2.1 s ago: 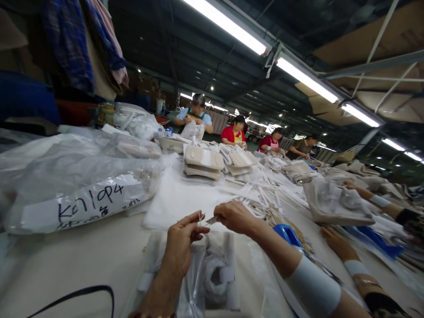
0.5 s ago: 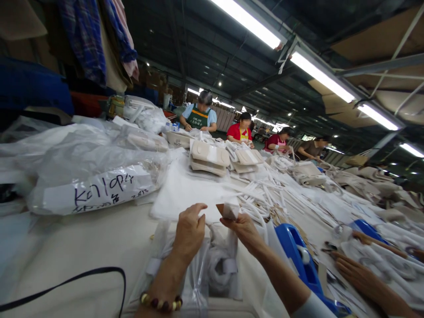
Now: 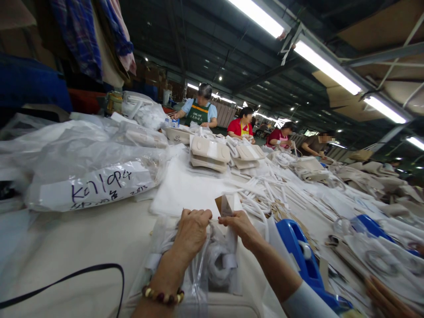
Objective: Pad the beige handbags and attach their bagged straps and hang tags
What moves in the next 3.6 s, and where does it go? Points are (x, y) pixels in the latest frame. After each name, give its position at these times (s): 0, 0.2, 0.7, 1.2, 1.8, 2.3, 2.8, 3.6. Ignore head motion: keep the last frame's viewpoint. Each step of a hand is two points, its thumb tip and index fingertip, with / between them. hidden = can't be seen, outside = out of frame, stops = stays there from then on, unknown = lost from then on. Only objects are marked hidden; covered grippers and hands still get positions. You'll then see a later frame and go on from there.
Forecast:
beige handbag with wrapped straps: (199, 288) (198, 289) (199, 289) (202, 277) (204, 270) (200, 288) (200, 289) outside
left hand: (206, 221)/(211, 223) (210, 223)/(212, 226) (207, 223)/(210, 224) (211, 227)/(214, 230) (207, 227)/(209, 233) (208, 228)/(212, 235) (207, 229)/(210, 237) (212, 210)/(216, 205)
right hand: (220, 220)/(225, 224) (218, 221)/(224, 226) (220, 222)/(225, 226) (219, 226)/(222, 227) (219, 228)/(225, 230) (226, 231)/(226, 231) (227, 227)/(227, 227) outside/(196, 284)

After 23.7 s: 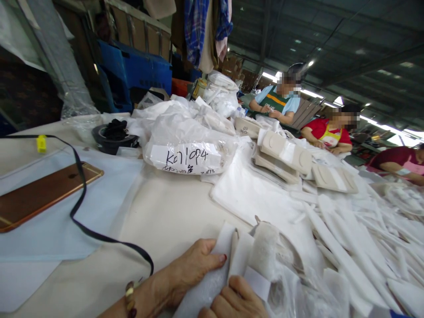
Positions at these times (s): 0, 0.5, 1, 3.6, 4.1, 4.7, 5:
beige handbag with wrapped straps: hidden hidden (275, 297) (291, 316) (280, 309) (274, 314) outside
white foam strip: (209, 278) (212, 275) (218, 277) (220, 280) (217, 283) (213, 276) (220, 253)
left hand: (231, 259)/(230, 264) (236, 246)/(236, 249) (242, 237)/(244, 239) outside outside (216, 315)/outside (207, 310)/outside

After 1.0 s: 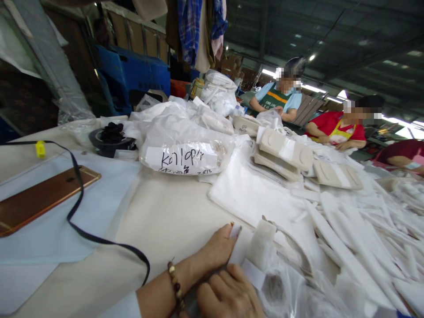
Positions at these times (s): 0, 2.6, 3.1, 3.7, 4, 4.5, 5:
beige handbag with wrapped straps: (272, 296) (286, 316) (275, 309) (271, 313) outside outside outside
white foam strip: (215, 276) (216, 279) (214, 282) (210, 275) (217, 252) hidden hidden
left hand: (240, 235)/(242, 237) outside outside (212, 314)/outside (203, 309)/outside (229, 312)/(212, 235) outside/(223, 240)
right hand: (191, 293)/(200, 305) (232, 310)/outside (225, 300)/outside (214, 278)/(209, 296) (205, 278)/(202, 291) (231, 261)/(219, 250) outside

